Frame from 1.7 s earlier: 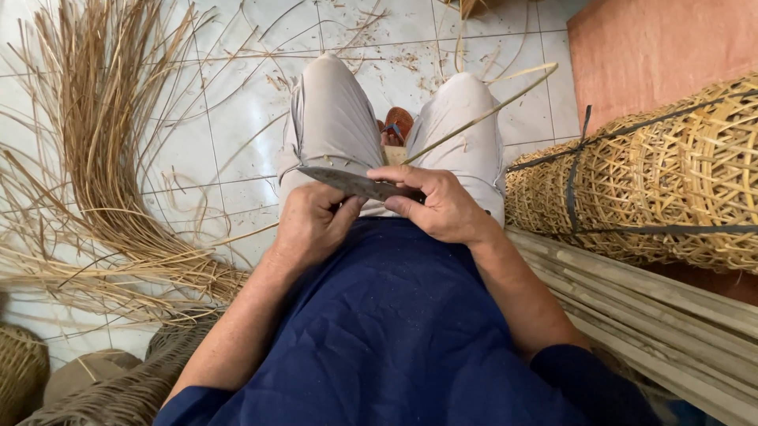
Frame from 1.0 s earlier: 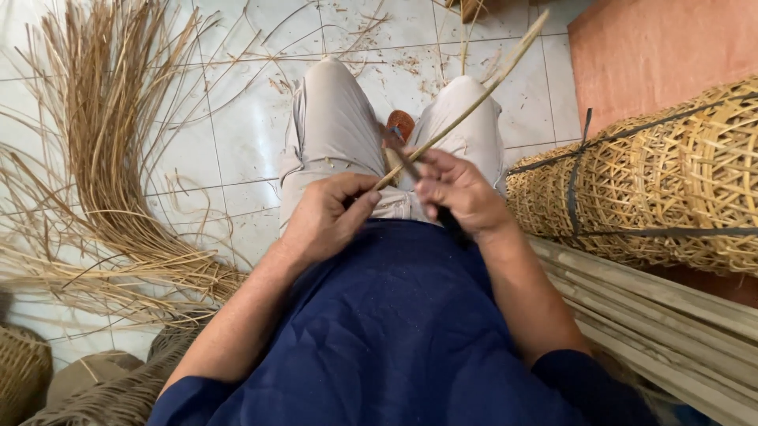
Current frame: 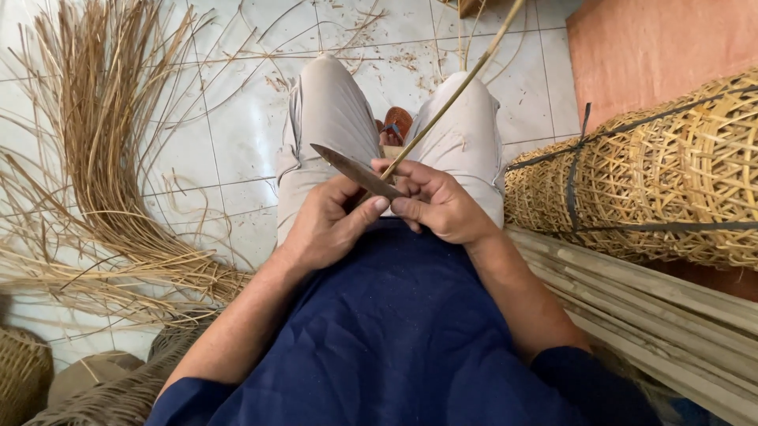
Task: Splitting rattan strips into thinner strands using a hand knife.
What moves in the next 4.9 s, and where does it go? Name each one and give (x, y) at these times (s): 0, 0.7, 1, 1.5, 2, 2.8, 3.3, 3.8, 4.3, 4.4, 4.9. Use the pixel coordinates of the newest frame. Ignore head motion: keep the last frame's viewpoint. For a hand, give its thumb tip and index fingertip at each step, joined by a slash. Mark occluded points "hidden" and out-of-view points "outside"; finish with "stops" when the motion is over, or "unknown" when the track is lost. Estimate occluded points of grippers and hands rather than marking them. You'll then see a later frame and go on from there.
black-handled knife: (379, 185) (418, 182) (443, 140) (496, 134) (493, 138) (466, 154) (456, 156) (452, 137) (382, 174) (384, 170) (431, 150)
left hand: (386, 203)/(390, 195) (363, 194)/(371, 190) (362, 198)/(369, 192) (350, 200)/(358, 198) (357, 195)/(364, 198) (366, 202)/(371, 214) (371, 195)/(375, 207) (352, 207)/(361, 214) (396, 188)/(399, 189) (390, 184)/(393, 192) (372, 182)/(369, 194)
right hand: (393, 203)/(377, 161) (413, 173)/(404, 130) (441, 150)/(437, 113) (501, 119)/(493, 73) (492, 125)/(485, 80) (456, 157)/(445, 115) (453, 151)/(447, 104) (450, 145)/(447, 105) (399, 195)/(390, 148) (399, 194)/(391, 147) (427, 156)/(423, 124)

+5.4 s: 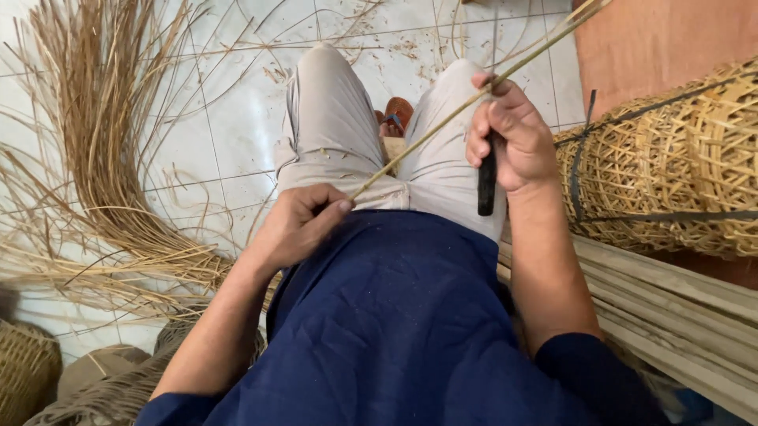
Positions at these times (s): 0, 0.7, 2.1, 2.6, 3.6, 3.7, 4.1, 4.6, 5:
black-handled knife: (490, 118) (377, 179) (474, 137) (390, 177) (376, 177) (373, 178) (371, 168) (368, 174) (370, 166)
left hand: (345, 208)/(347, 217) (365, 191)/(375, 196) (371, 199)/(381, 204) (371, 185)/(385, 196) (386, 189)/(387, 198) (388, 186)/(391, 195) (376, 179)/(373, 196) (386, 185)/(389, 190) (375, 181)/(368, 188)
right hand: (494, 109)/(480, 79) (397, 195)/(378, 153) (468, 137)/(462, 93) (402, 197)/(386, 178) (398, 199)/(390, 140) (394, 200)/(387, 140) (389, 191)/(389, 137) (389, 197)/(381, 143) (386, 189)/(380, 156)

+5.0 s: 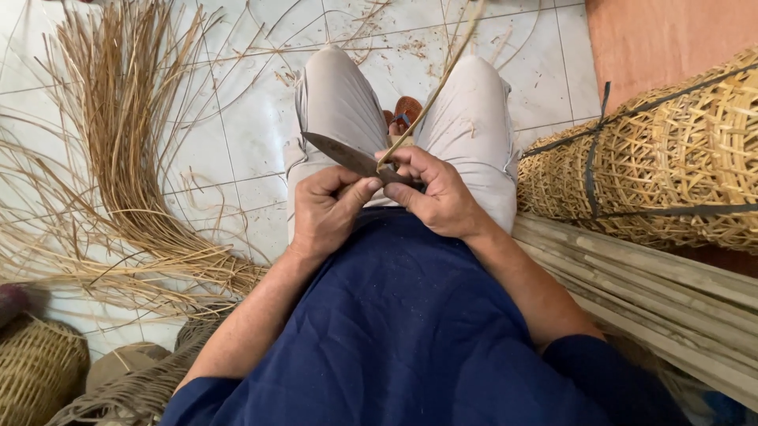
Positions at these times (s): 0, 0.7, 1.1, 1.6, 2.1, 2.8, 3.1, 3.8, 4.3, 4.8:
black-handled knife: (370, 167) (365, 172) (452, 150) (374, 181) (369, 183) (389, 169) (413, 162) (379, 183) (372, 178) (365, 179)
long thin rattan strip: (390, 153) (407, 148) (370, 140) (385, 157) (380, 157) (392, 154) (390, 159) (396, 164) (385, 156) (388, 159)
left hand: (375, 181)/(369, 189) (358, 182)/(365, 188) (341, 184)/(352, 169) (376, 197)/(385, 178) (371, 191)/(379, 183) (367, 188)/(368, 188) (355, 183)/(362, 188) (368, 188)/(374, 197) (371, 205)/(379, 194) (379, 193)/(378, 192)
right hand: (387, 189)/(379, 156) (389, 192)/(374, 161) (449, 161)/(450, 97) (399, 202)/(388, 140) (390, 204)/(382, 145) (400, 184)/(391, 140) (417, 175)/(404, 131) (394, 205)/(381, 149) (389, 202)/(379, 143) (381, 200)/(372, 144)

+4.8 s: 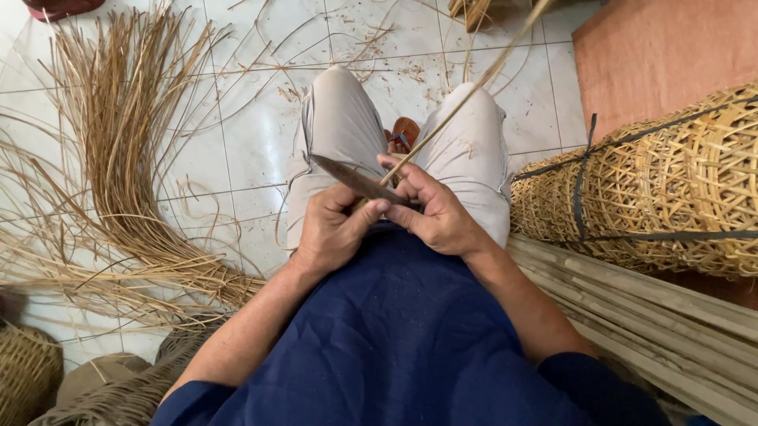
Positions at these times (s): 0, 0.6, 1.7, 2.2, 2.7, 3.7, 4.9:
black-handled knife: (371, 189) (369, 187) (400, 194) (369, 212) (367, 215) (344, 211) (346, 205)
long thin rattan strip: (394, 172) (393, 174) (389, 151) (387, 192) (380, 192) (358, 181) (348, 174)
left hand: (384, 204)/(383, 202) (377, 202)/(374, 205) (346, 181)/(346, 176) (350, 222)/(371, 214) (362, 237)/(372, 219) (350, 221)/(355, 203) (322, 197)/(329, 194)
right hand: (385, 210)/(379, 156) (379, 207)/(367, 175) (394, 222)/(398, 197) (387, 238)/(377, 185) (389, 232)/(376, 182) (367, 228)/(348, 192) (367, 222)/(349, 176)

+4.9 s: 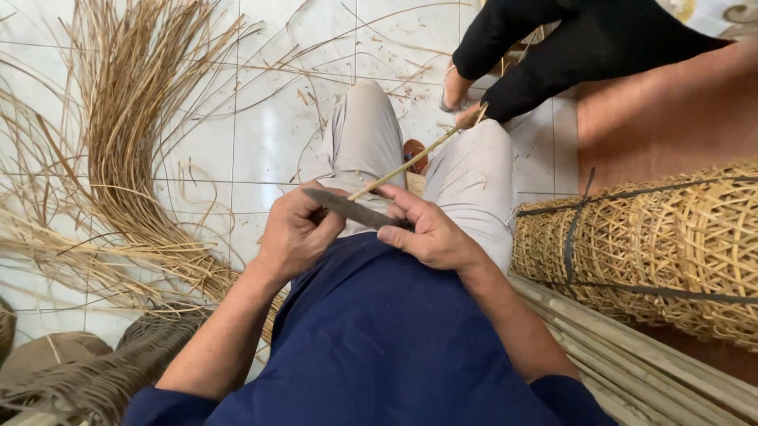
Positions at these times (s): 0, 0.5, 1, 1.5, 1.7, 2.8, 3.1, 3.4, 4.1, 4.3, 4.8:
black-handled knife: (365, 215) (361, 222) (361, 217) (413, 178) (381, 213) (410, 198) (456, 199) (471, 184) (462, 163) (389, 211) (407, 199)
long thin rattan strip: (373, 186) (384, 202) (383, 197) (385, 190) (398, 195) (403, 184) (407, 181) (407, 185) (408, 179) (403, 185) (410, 182)
left hand: (345, 203)/(353, 202) (361, 230)/(374, 226) (359, 223)/(372, 207) (354, 220)/(364, 213) (365, 221)/(370, 220) (368, 212)/(373, 208) (371, 213)/(376, 212) (372, 217)/(373, 213) (374, 214)/(382, 212) (383, 210)/(384, 224) (382, 219)/(393, 205)
right hand: (383, 235)/(373, 187) (376, 240)/(361, 196) (377, 234)/(363, 193) (414, 192)/(406, 163) (392, 229)/(376, 195) (418, 214)/(402, 176) (448, 183)/(435, 146) (459, 183)/(449, 142) (460, 172)/(452, 129) (401, 227)/(381, 184) (414, 218)/(405, 166)

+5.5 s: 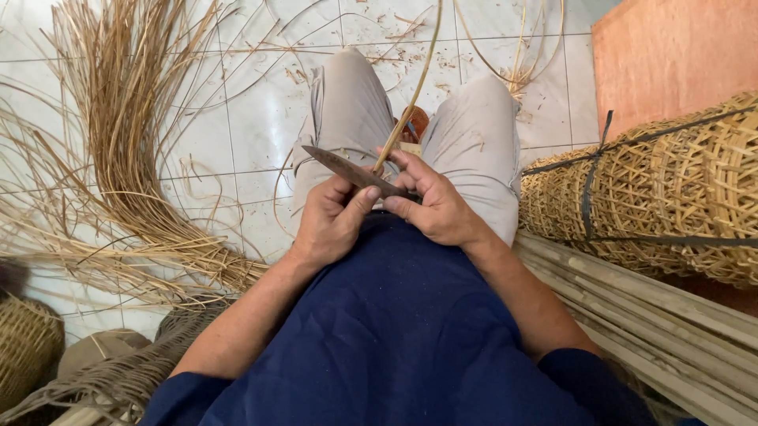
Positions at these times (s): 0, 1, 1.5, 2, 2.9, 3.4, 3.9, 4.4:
black-handled knife: (365, 179) (362, 177) (366, 174) (364, 190) (461, 140) (390, 185) (412, 164) (396, 170)
long thin rattan strip: (383, 159) (381, 156) (386, 150) (379, 160) (382, 157) (392, 159) (399, 161) (407, 159)
left hand: (378, 185)/(384, 189) (373, 185)/(375, 195) (370, 188)/(369, 196) (362, 188)/(372, 190) (355, 190)/(365, 180) (366, 193)/(376, 184) (382, 178)/(385, 175) (356, 157)/(366, 161)
right hand: (387, 204)/(383, 144) (383, 201)/(376, 160) (384, 198)/(377, 166) (383, 209)/(387, 144) (461, 132)/(459, 100) (403, 202)/(387, 152) (418, 173)/(406, 141) (402, 185)/(393, 154)

